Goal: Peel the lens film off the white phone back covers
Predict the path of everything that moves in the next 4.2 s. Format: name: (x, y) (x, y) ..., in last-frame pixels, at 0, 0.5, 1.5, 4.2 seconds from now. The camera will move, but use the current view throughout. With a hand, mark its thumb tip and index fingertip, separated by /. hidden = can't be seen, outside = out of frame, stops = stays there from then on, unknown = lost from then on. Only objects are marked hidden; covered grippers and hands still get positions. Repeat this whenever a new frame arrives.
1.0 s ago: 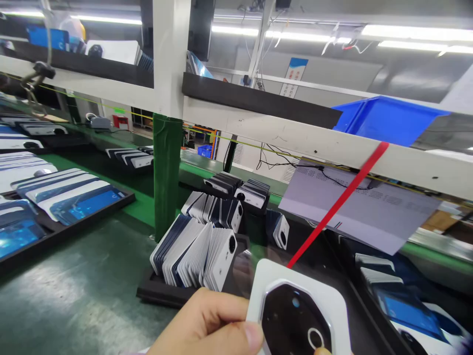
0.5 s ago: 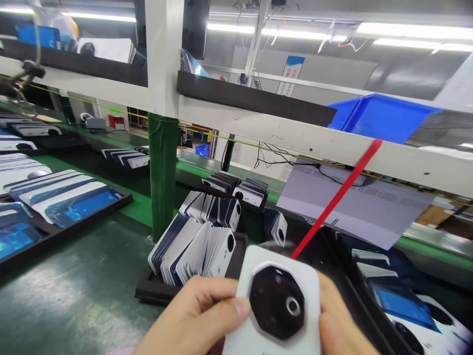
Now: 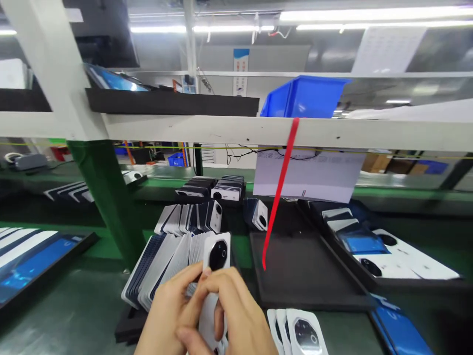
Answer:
white phone back cover: (214, 294) (210, 292) (220, 305) (227, 305)
long red tape strip: (279, 192) (277, 190) (272, 191) (271, 176)
left hand: (218, 275)/(210, 299) (204, 263)/(201, 263) (227, 274)/(232, 282) (226, 270)/(229, 274)
right hand: (173, 346)/(189, 307) (259, 259)/(260, 261) (218, 273)/(220, 277) (277, 246)/(276, 245)

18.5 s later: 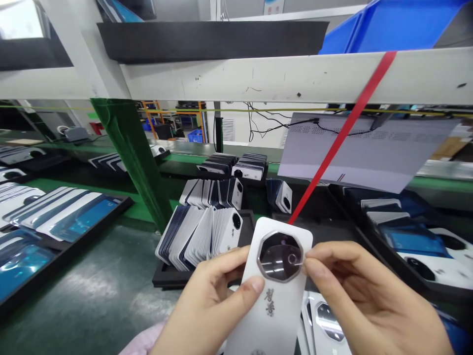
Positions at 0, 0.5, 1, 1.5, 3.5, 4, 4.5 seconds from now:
white phone back cover: (271, 301) (275, 304) (272, 301) (273, 304) (329, 256) (344, 269) (332, 262)
white phone back cover: hidden hidden hidden hidden hidden (224, 324) (278, 345)
left hand: (277, 274)/(280, 238) (277, 282)/(282, 243) (274, 279)/(280, 246) (276, 281)/(285, 249) unknown

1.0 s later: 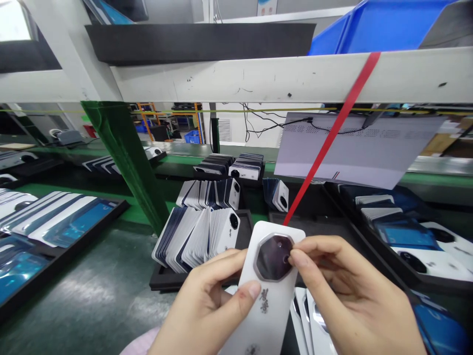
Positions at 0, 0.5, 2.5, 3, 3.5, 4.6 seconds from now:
white phone back cover: (266, 299) (266, 301) (325, 253) (338, 265) (328, 258) outside
white phone back cover: hidden hidden hidden (222, 325) (276, 343) outside
right hand: (297, 254)/(297, 259) (294, 254)/(293, 260) (329, 242)/(331, 238) (351, 311)/(350, 290) (329, 288)/(328, 264) outside/(363, 320)

